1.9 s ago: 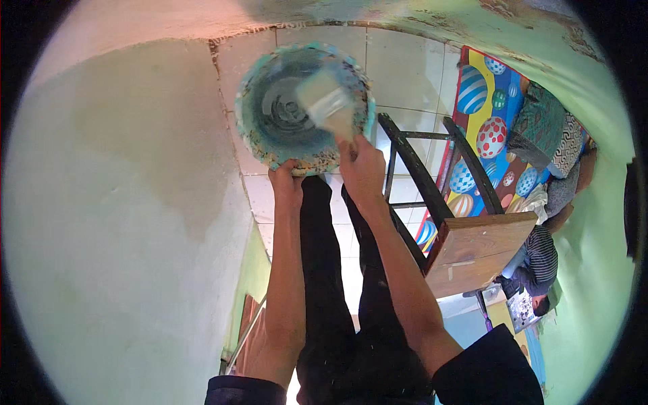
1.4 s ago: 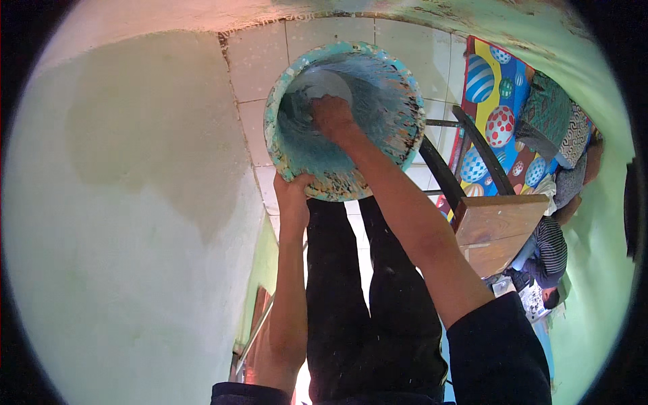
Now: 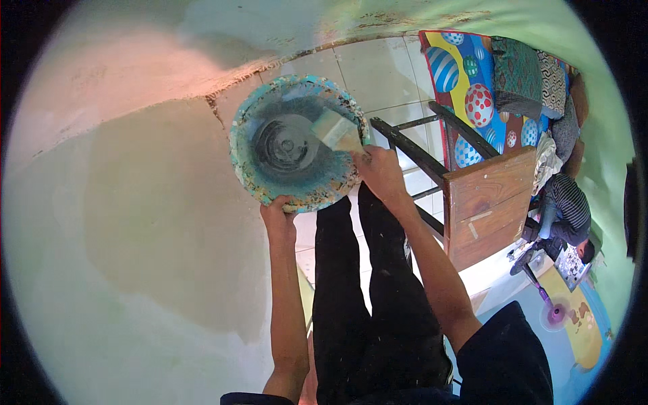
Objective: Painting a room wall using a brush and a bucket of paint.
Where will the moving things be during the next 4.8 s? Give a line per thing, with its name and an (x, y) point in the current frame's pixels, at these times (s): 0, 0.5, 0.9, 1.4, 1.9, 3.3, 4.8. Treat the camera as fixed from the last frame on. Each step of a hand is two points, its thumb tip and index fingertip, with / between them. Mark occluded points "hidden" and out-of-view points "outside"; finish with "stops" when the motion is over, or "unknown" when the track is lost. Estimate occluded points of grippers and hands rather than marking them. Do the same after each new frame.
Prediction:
paint-stained teal bucket: (298, 144) (287, 130) (294, 141) stops
wide paintbrush: (339, 135) (355, 72) (357, 49) (357, 42) (329, 25) (334, 49) (341, 50)
left hand: (287, 198)/(275, 184) (292, 179)/(288, 170) (309, 188)/(302, 179) (317, 214)/(311, 213) (332, 235)/(327, 231) (324, 230)/(322, 223) (324, 223)/(324, 215)
right hand: (354, 154)/(363, 156) (362, 91)/(367, 101) (359, 59)/(362, 66) (355, 53)/(357, 61) (342, 52)/(347, 56) (332, 59)/(332, 67) (342, 60)/(342, 66)

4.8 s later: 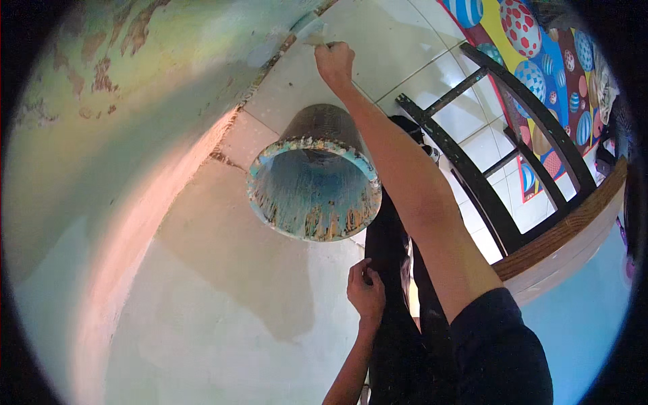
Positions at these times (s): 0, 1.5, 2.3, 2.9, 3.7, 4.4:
wide paintbrush: (310, 33) (273, 53) (305, 12) (319, 198) (317, 141) (331, 121)
left hand: (372, 270)/(371, 261) (378, 275)/(375, 266) (383, 277)/(381, 267) (382, 279)/(378, 269) (367, 294)/(363, 286) (381, 289)/(379, 280)
right hand: (320, 46)/(325, 53) (297, 78)/(302, 87) (314, 32)/(320, 41) (356, 224)/(367, 218) (325, 152)/(328, 150) (335, 134)/(336, 129)

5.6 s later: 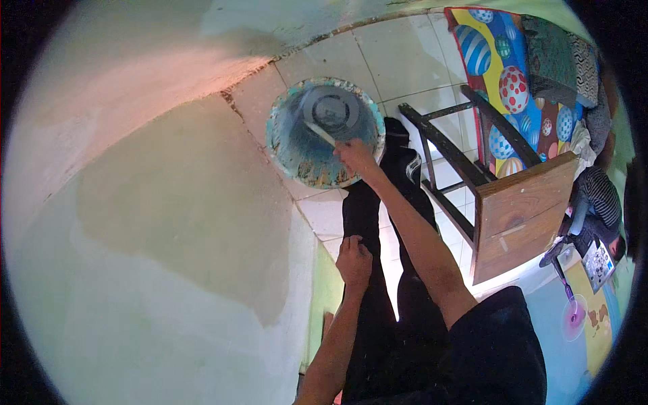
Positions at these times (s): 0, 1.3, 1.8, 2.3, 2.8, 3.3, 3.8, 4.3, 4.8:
wide paintbrush: (324, 135) (376, 31) (380, 21) (403, 32) (390, 14) (394, 23) (394, 25) (374, 20) (318, 145)
left hand: (358, 247)/(358, 239) (343, 238)/(343, 229) (348, 232)/(348, 226) (361, 235)/(361, 227) (364, 239)/(363, 231) (371, 238)/(370, 230) (375, 240)/(374, 232) (376, 243)/(375, 236) (372, 250)/(371, 244)
right hand: (332, 150)/(338, 157) (382, 44)/(380, 49) (388, 26)/(387, 33) (415, 39)/(412, 47) (395, 17)/(394, 28) (405, 29)/(403, 36) (409, 36)/(401, 43) (396, 45)/(391, 56) (332, 153)/(343, 148)

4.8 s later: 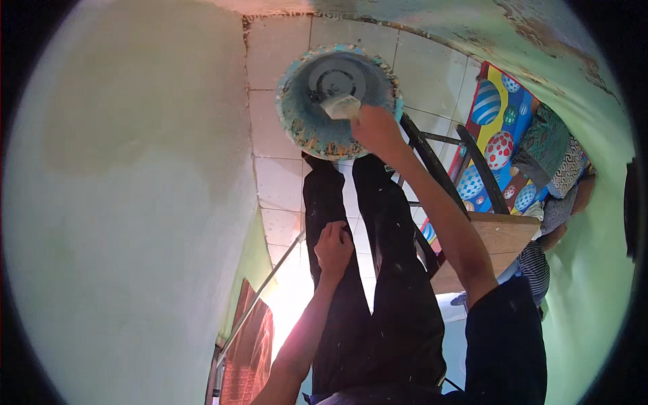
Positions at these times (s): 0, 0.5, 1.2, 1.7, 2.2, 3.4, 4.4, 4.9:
paint-stained teal bucket: (337, 101) (337, 101) (331, 102) (372, 115) (411, 108) (493, 133) stops
wide paintbrush: (343, 107) (342, 69) (326, 111) (381, 120) (476, 25) outside outside (443, 45)
left hand: (342, 232)/(344, 225) (330, 239)/(331, 232) (312, 141)/(307, 133) (321, 146)/(319, 134) (330, 143)/(329, 135) (314, 204)/(307, 194) (333, 236)/(330, 227) (337, 234)/(335, 223)
right hand: (355, 121)/(365, 123) (339, 86)/(345, 84) (337, 126)/(346, 130) (392, 151)/(380, 153) (470, 62)/(451, 73) (478, 37)/(456, 49) (489, 30)/(473, 48) (439, 50)/(430, 61)

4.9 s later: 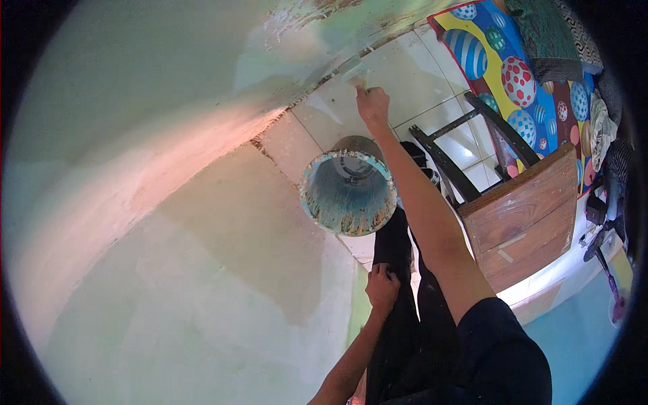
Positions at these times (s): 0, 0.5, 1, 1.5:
wide paintbrush: (354, 74) (281, 55) (344, 44) (334, 54)
right hand: (354, 84)/(361, 96) (309, 100)/(321, 114) (362, 66)/(365, 85) (351, 86)/(359, 108)

